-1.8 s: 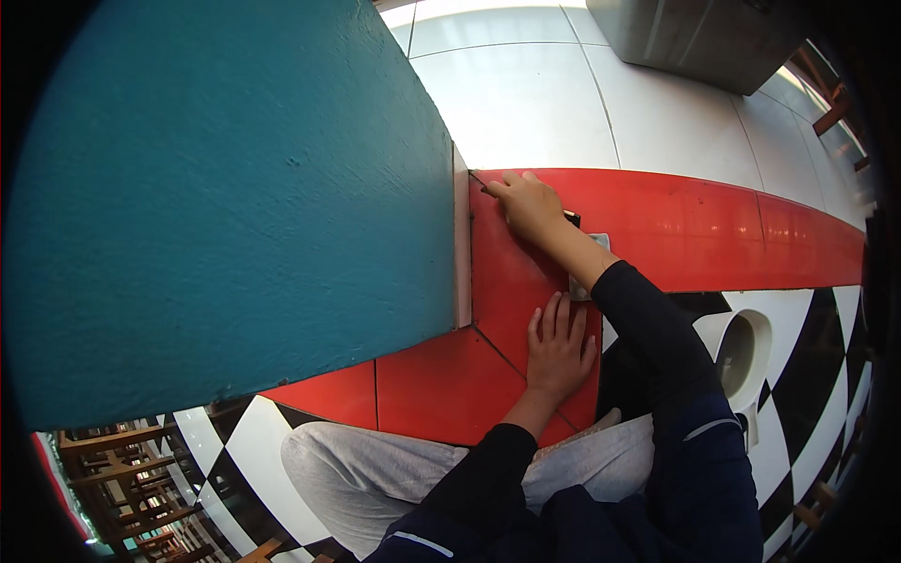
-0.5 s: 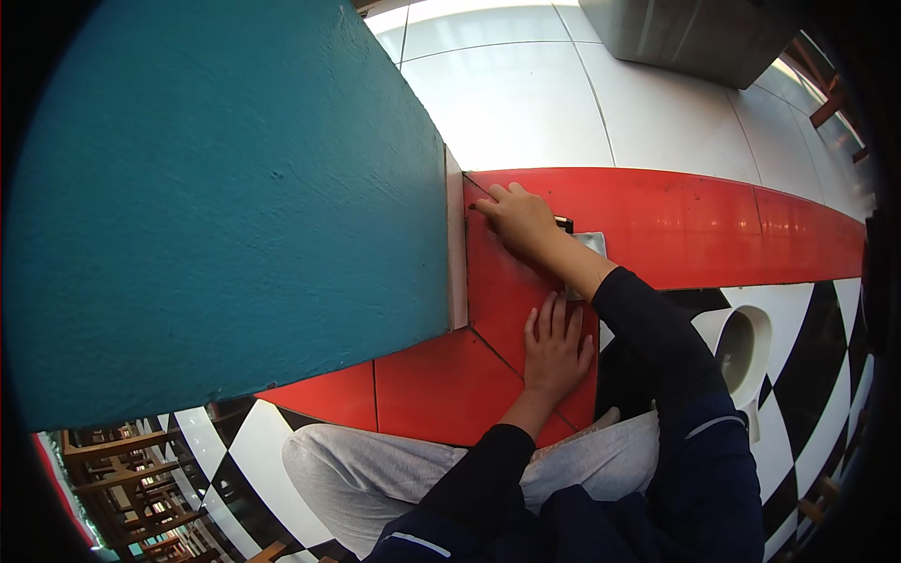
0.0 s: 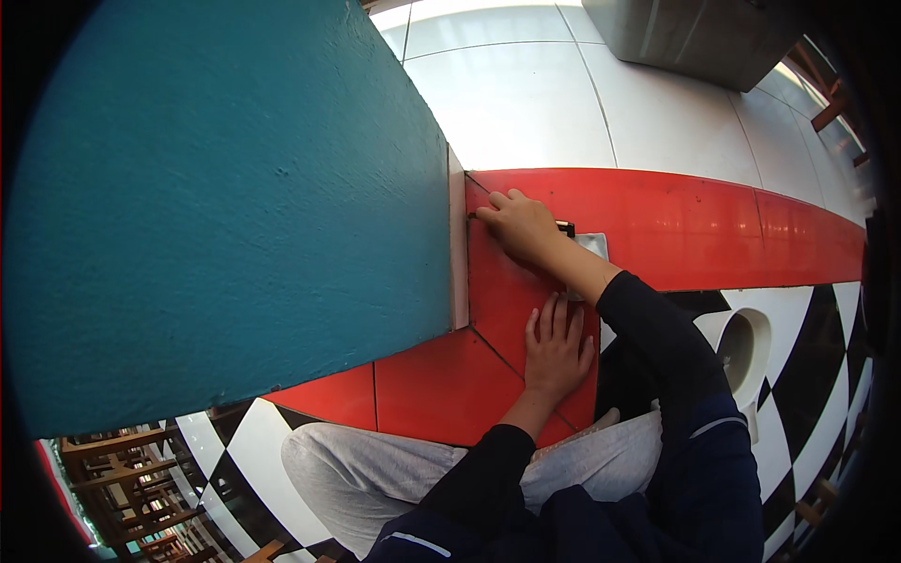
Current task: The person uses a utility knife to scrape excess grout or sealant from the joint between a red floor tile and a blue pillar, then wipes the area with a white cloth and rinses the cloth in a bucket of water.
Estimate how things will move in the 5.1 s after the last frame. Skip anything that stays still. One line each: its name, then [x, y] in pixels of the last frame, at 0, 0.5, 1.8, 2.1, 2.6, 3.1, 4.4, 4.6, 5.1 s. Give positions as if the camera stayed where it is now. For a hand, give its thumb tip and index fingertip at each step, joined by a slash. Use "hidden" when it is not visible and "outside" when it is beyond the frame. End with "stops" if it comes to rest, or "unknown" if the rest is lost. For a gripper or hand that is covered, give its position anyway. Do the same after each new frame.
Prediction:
utility knife: [477, 215] [477, 223] [477, 217] [476, 221] [480, 203] [494, 233] [547, 250] stops
small white cloth: [591, 248] [591, 248] [591, 248] [591, 248] [591, 248] [591, 248] [741, 320] [713, 320] [752, 328]
left hand: [589, 338]/[577, 302] [589, 338]/[577, 304] [589, 339]/[577, 305] [590, 339]/[578, 305] [591, 337]/[579, 303] [590, 336]/[578, 302] [552, 378]/[554, 359] [541, 379]/[542, 360] [547, 381]/[547, 357]
right hand: [497, 221]/[481, 215] [499, 223]/[484, 216] [496, 224]/[485, 219] [492, 233]/[483, 223] [498, 219]/[485, 210] [502, 241]/[498, 229] [733, 333]/[739, 293] [714, 342]/[706, 303] [744, 330]/[742, 308]

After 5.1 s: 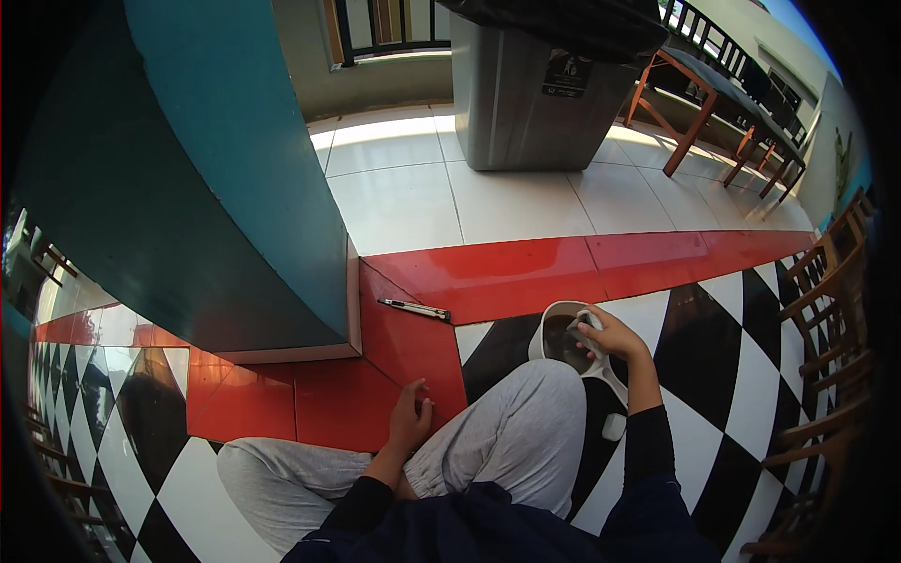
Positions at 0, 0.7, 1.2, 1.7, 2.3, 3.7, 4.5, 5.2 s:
utility knife: [415, 308] [415, 308] [415, 308] [415, 308] [415, 308] [402, 312] [377, 284] [380, 276]
small white cloth: [587, 324] [577, 328] [392, 260] [352, 266] [364, 242] hidden hidden hidden
left hand: [427, 401]/[423, 381] [434, 402]/[426, 380] [439, 403]/[430, 381] [442, 404]/[434, 383] [444, 404]/[436, 383] [451, 360]/[443, 358] stops
right hand: [578, 326]/[575, 314] [567, 328]/[580, 328] [388, 263]/[388, 260] [353, 272]/[355, 271] [362, 248]/[359, 241] [410, 318]/[412, 304] [391, 289]/[381, 280] [394, 280]/[388, 273]

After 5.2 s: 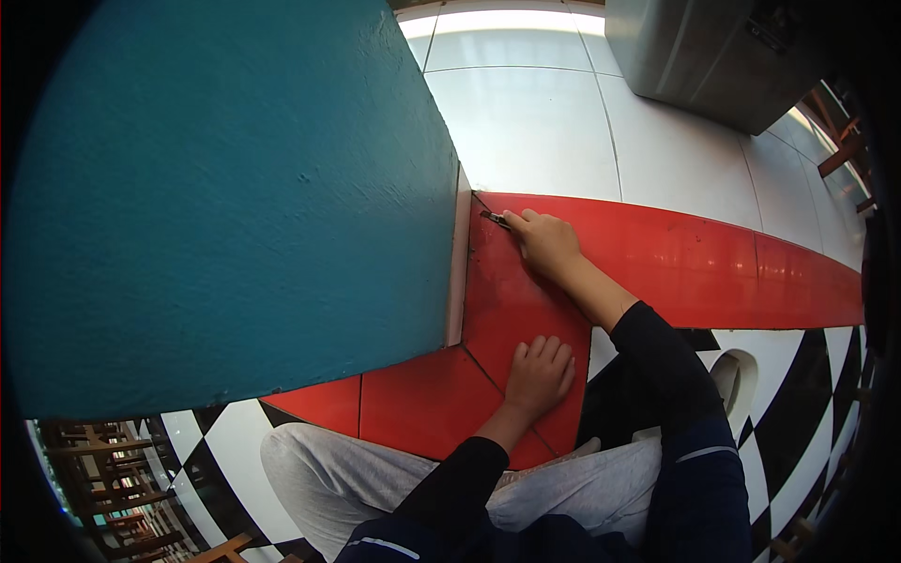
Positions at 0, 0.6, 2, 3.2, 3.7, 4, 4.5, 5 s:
utility knife: [500, 221] [497, 207] [488, 207] [488, 246] [483, 239] [483, 233] [494, 219] [487, 244]
right hand: [517, 230]/[510, 218] [511, 220]/[503, 208] [504, 222]/[500, 208] [509, 254]/[502, 243] [506, 251]/[498, 238] [506, 242]/[496, 231] [511, 240]/[507, 230] [505, 260]/[499, 246]

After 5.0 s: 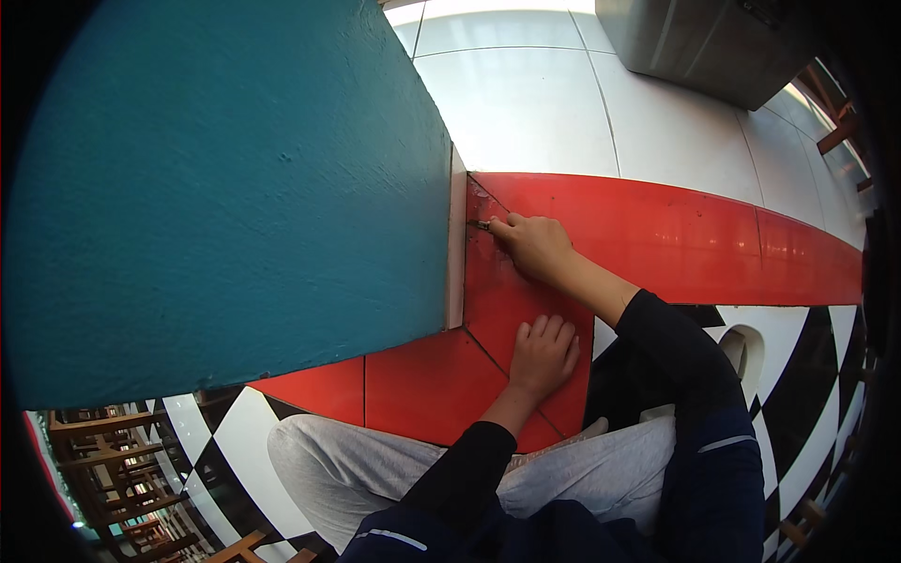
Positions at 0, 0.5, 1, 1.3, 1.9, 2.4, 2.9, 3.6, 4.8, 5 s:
utility knife: [484, 225] [480, 242] [487, 224] [482, 235] [479, 243] [484, 217] [485, 236] [479, 231] [476, 250] [484, 228]

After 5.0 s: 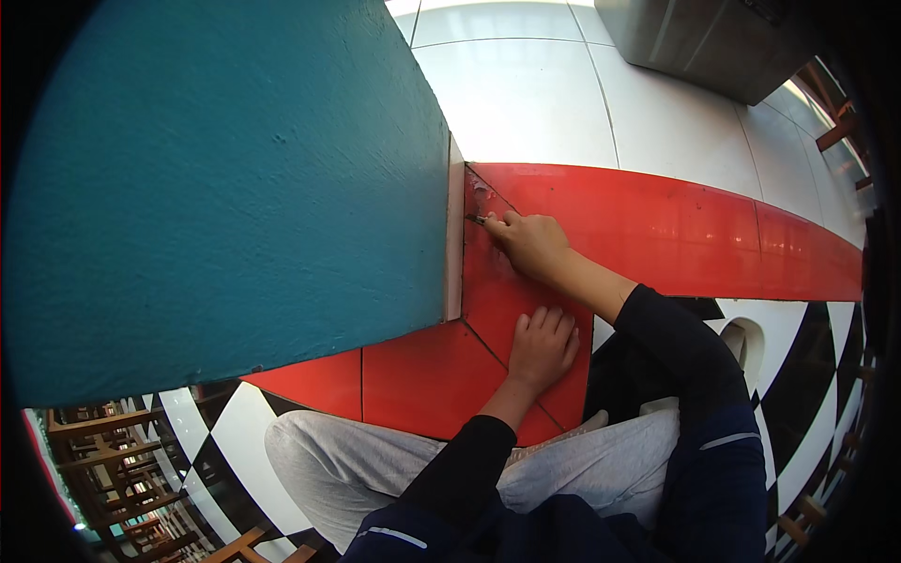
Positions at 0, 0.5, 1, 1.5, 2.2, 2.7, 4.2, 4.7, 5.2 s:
utility knife: [481, 220] [480, 250] [476, 258] [480, 235] [476, 252] [481, 241] [486, 188] [508, 252] [518, 285]
left hand: [572, 332]/[566, 322] [571, 332]/[565, 319] [572, 331]/[567, 319] [571, 333]/[566, 321] [573, 331]/[566, 318] [572, 331]/[565, 322] [575, 331]/[567, 326] [548, 348]/[545, 337] [484, 379]/[482, 376]
right hand: [499, 243]/[493, 226] [507, 258]/[490, 241] [502, 264]/[492, 247] [504, 256]/[491, 242] [503, 255]/[491, 242] [502, 247]/[498, 236] [496, 199]/[495, 196] [521, 261]/[513, 249] [534, 298]/[524, 277]

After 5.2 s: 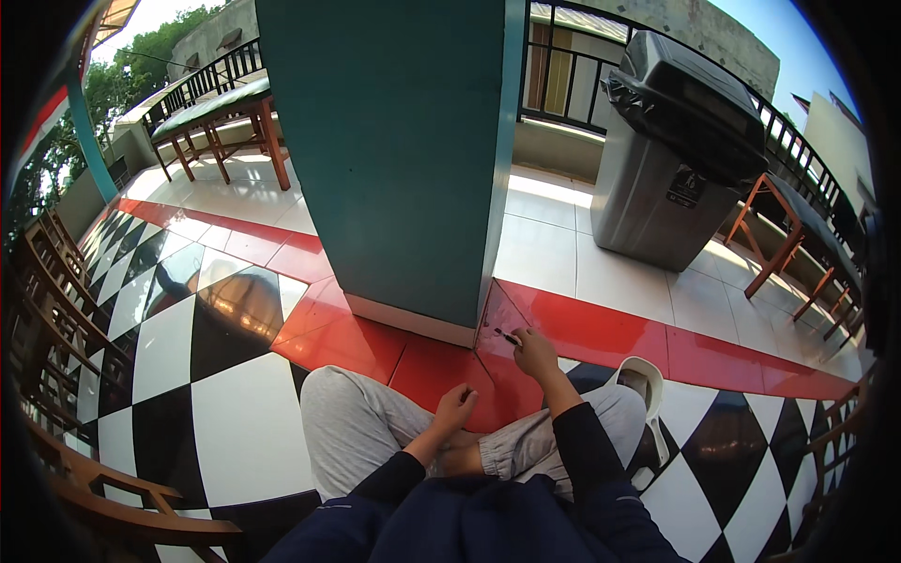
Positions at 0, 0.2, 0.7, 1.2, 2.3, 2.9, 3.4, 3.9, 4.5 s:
utility knife: [511, 338] [507, 327] [506, 359] [493, 338] [484, 362] [482, 359] [482, 362] [486, 360] [489, 353]
left hand: [477, 393]/[474, 395] [474, 396]/[472, 398] [480, 398]/[474, 414] [479, 403]/[470, 416] [483, 405]/[476, 418] [483, 407]/[477, 421] stops
right hand: [518, 346]/[516, 334] [511, 333]/[513, 324] [508, 362]/[511, 360] [494, 346]/[494, 341] [489, 363]/[485, 356] [487, 367]/[483, 359] [487, 369]/[484, 362] [488, 365]/[487, 359] [492, 357]/[491, 352]

